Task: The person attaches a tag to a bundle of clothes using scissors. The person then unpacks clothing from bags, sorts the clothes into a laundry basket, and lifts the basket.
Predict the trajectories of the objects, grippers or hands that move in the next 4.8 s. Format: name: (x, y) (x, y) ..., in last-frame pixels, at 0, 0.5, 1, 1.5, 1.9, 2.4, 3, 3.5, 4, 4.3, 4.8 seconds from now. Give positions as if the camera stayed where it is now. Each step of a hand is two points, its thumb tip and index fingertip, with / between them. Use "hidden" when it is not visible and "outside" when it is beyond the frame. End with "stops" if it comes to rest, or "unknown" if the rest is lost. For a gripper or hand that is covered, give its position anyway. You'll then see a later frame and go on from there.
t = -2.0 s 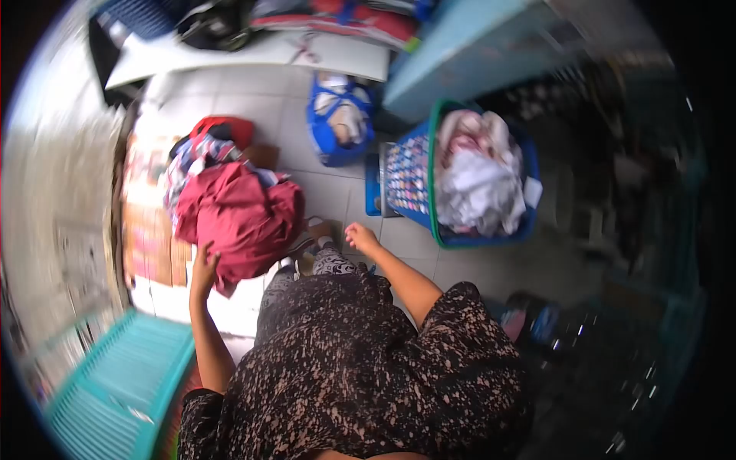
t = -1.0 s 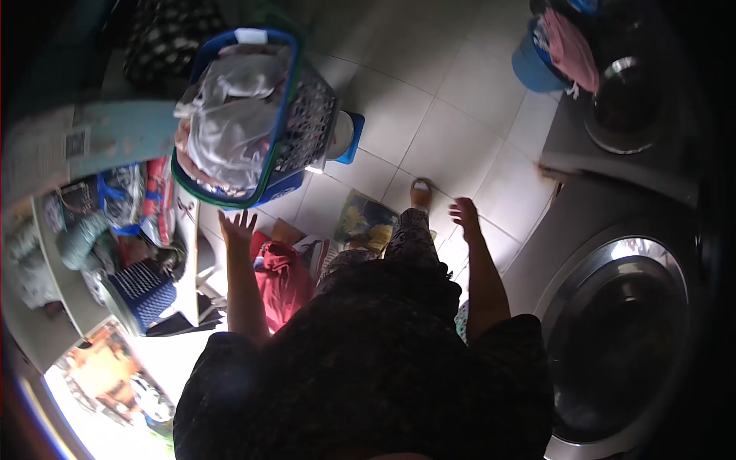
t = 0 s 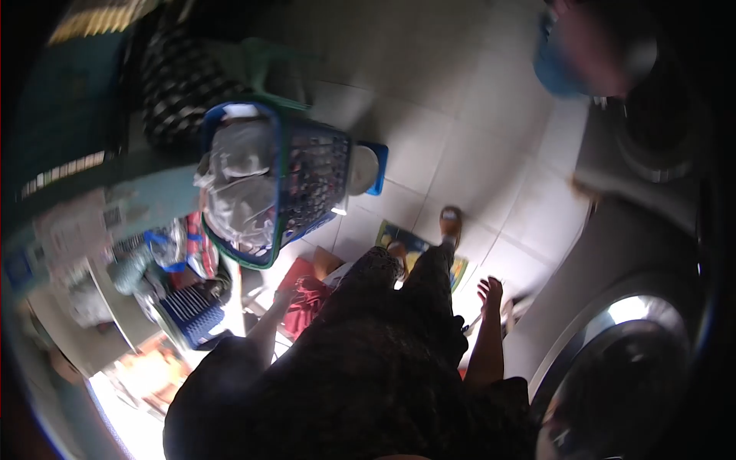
red and black tote bag of clothes: (299, 271) (299, 271) (299, 271) (299, 271) (299, 271) (299, 271) (309, 283) (307, 270) (280, 270) (280, 273) (323, 285)
striped cloth: (298, 315) (298, 315) (298, 315) (298, 315) (298, 315) (303, 335) stops
left hand: (296, 289)/(297, 287) (307, 299)/(309, 294) (385, 359)/(389, 357) (324, 361)/(318, 367) (295, 349)/(287, 355) (297, 338)/(292, 350) (312, 332)/(305, 332) (315, 331)/(307, 332) (314, 330)/(307, 331) (304, 337)/(294, 342) (283, 333)/(275, 333)
right hand: (490, 277)/(488, 275) (465, 164)/(470, 161) (335, 255)/(339, 255) (279, 306)/(282, 305) (265, 322)/(268, 319) (295, 335)/(295, 334) (281, 315)/(276, 316) (274, 301)/(271, 300) (246, 315)/(246, 312) (238, 321)/(237, 319) (260, 320)/(264, 317)

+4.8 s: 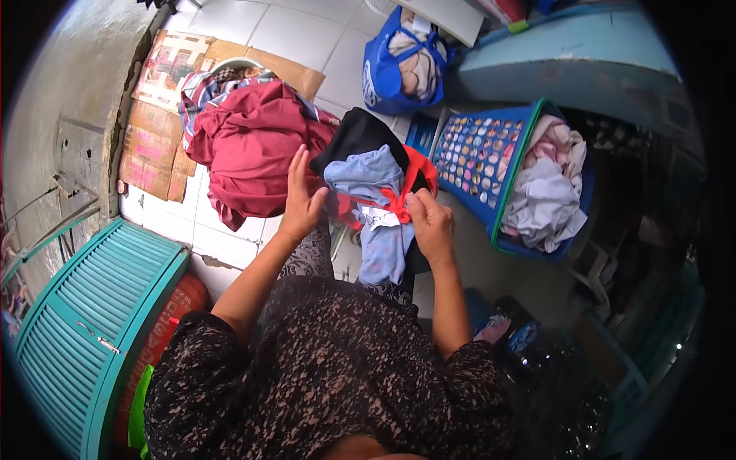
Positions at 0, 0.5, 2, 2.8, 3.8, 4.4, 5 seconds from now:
red and black tote bag of clothes: (374, 195) (374, 211) (366, 162) (366, 162) (366, 162) (366, 162) (353, 164)
pink-handled scissors: outside outside outside hidden (382, 161) (386, 175) (383, 164)
left hand: (327, 188)/(308, 152) (367, 228)/(373, 210) (353, 212)/(360, 205) (368, 209)/(373, 205) (351, 186)/(344, 173) (387, 182)/(384, 176) (359, 170)/(353, 166)
right hand: (408, 197)/(413, 206) (387, 230)/(393, 230) (400, 48)/(401, 34) (400, 8)/(410, 1) (398, 174)/(395, 171) (398, 189)/(403, 177) (379, 165)/(376, 163)

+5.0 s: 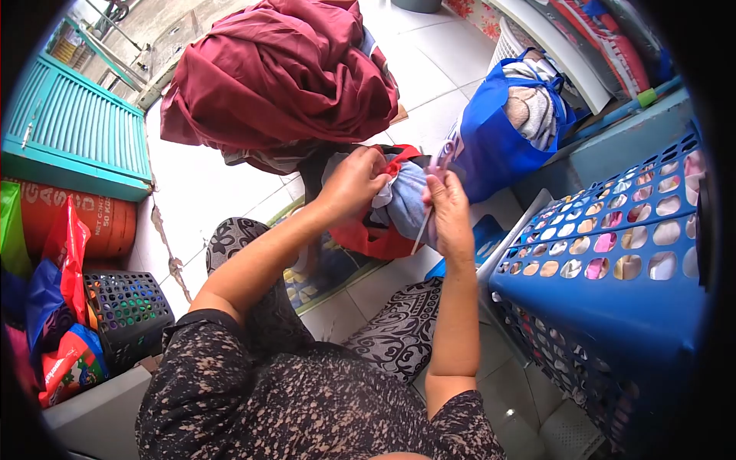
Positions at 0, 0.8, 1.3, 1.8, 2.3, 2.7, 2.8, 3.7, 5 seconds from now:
red and black tote bag of clothes: (379, 205) (383, 201) (383, 201) (384, 205) (389, 200) (380, 189) (375, 193) (378, 192) (371, 185)
pink-handled scissors: (435, 190) (402, 200) (403, 196) (408, 197) (412, 198) (416, 199) (410, 199) (394, 189) (388, 205)
left hand: (386, 175)/(381, 164) (377, 182)/(369, 176) (377, 183)/(371, 174) (381, 174)/(374, 165) (388, 173)/(378, 161) (370, 171)/(368, 172) (368, 172)/(366, 171) (369, 174)/(364, 165) (367, 167)/(374, 165)
right hand: (429, 175)/(424, 174) (394, 200)/(398, 203) (394, 204)/(401, 206) (393, 192)/(402, 194) (395, 186)/(406, 183) (399, 196)/(404, 199) (395, 199)/(401, 202) (383, 193)/(393, 198) (387, 187)/(387, 190)

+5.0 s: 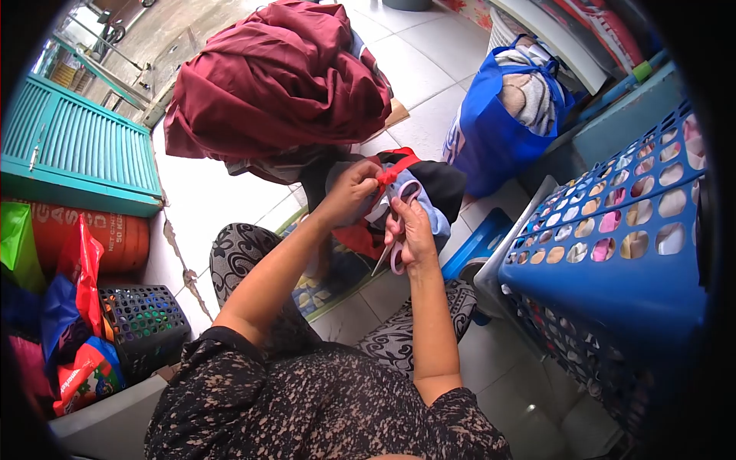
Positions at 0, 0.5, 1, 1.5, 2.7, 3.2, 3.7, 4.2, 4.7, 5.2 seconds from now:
pink-handled scissors: (398, 216) (413, 210) (407, 205) (407, 197) (426, 189) (409, 195) (400, 203) (489, 304) (476, 335) (408, 166)
left hand: (374, 180)/(381, 178) (376, 188)/(374, 187) (377, 185)/(372, 186) (374, 186)/(372, 185) (370, 183)/(368, 180) (369, 183)/(368, 181) (371, 189)/(370, 184) (378, 187)/(376, 173) (364, 210)/(365, 187) (385, 187)/(401, 188)
right hand: (395, 198)/(396, 202) (401, 209)/(406, 213) (397, 210)/(409, 210) (396, 203)/(409, 203) (412, 195)/(424, 202) (398, 202)/(414, 202) (390, 187)/(392, 197) (475, 305)/(486, 307) (472, 325)/(484, 322) (465, 184)/(466, 170)

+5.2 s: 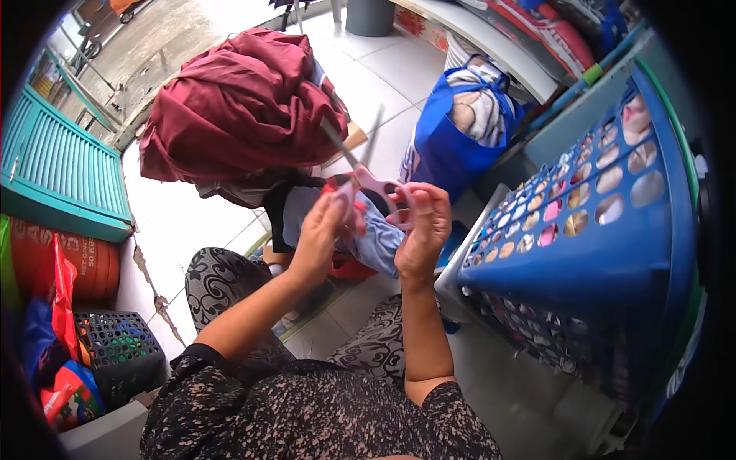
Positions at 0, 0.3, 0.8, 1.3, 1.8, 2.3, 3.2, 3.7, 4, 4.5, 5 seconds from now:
pink-handled scissors: (363, 182) (362, 124) (497, 72) (523, 75) stops
white paper name tag: (340, 225) (340, 225) (340, 225) (340, 225) (340, 225) (339, 233) (327, 189) (352, 164) (372, 128) (398, 93) (353, 2)
left hand: (344, 201)/(359, 202) (337, 141)/(349, 135) (322, 210)/(326, 193) (326, 214)/(320, 192) (327, 201)/(333, 188) (323, 172)/(327, 172) (322, 214)/(329, 190) (329, 227)/(333, 204) (327, 215)/(329, 189) (351, 264)/(365, 255) (292, 210)/(311, 203)
right hand: (414, 193)/(416, 182) (354, 153)/(374, 130) (497, 64)/(498, 67) (457, 69)/(458, 64) (351, 212)/(350, 204) (355, 236)/(340, 212) (337, 190)/(341, 183) (352, 165)/(356, 166) (368, 135)/(373, 132) (391, 93)/(396, 92) outside

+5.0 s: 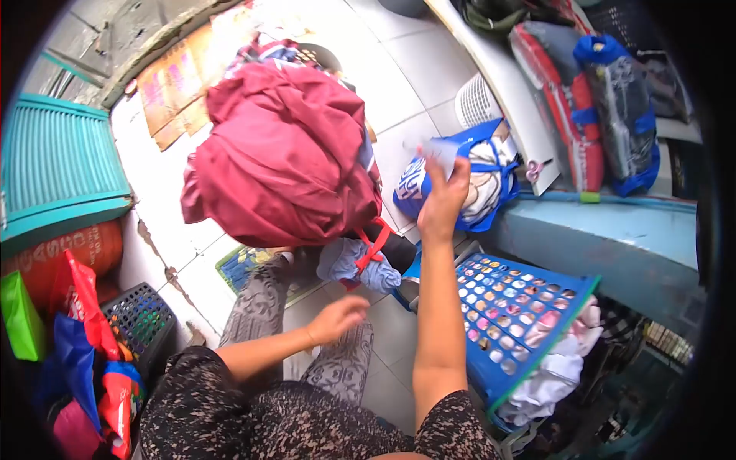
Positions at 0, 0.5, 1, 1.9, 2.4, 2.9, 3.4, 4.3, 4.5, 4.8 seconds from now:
red and black tote bag of clothes: (366, 259) (366, 259) (366, 259) (366, 259) (366, 259) (366, 259) (366, 259) (366, 259) (372, 225) (359, 227)
white paper name tag: (438, 155) (174, 410) (143, 391) hidden hidden hidden hidden hidden hidden hidden
left hand: (358, 315)/(364, 303) (93, 396)/(77, 316) (107, 391)/(98, 375) unknown
right hand: (427, 159)/(439, 158) (163, 458)/outside (134, 396)/(116, 401) unknown

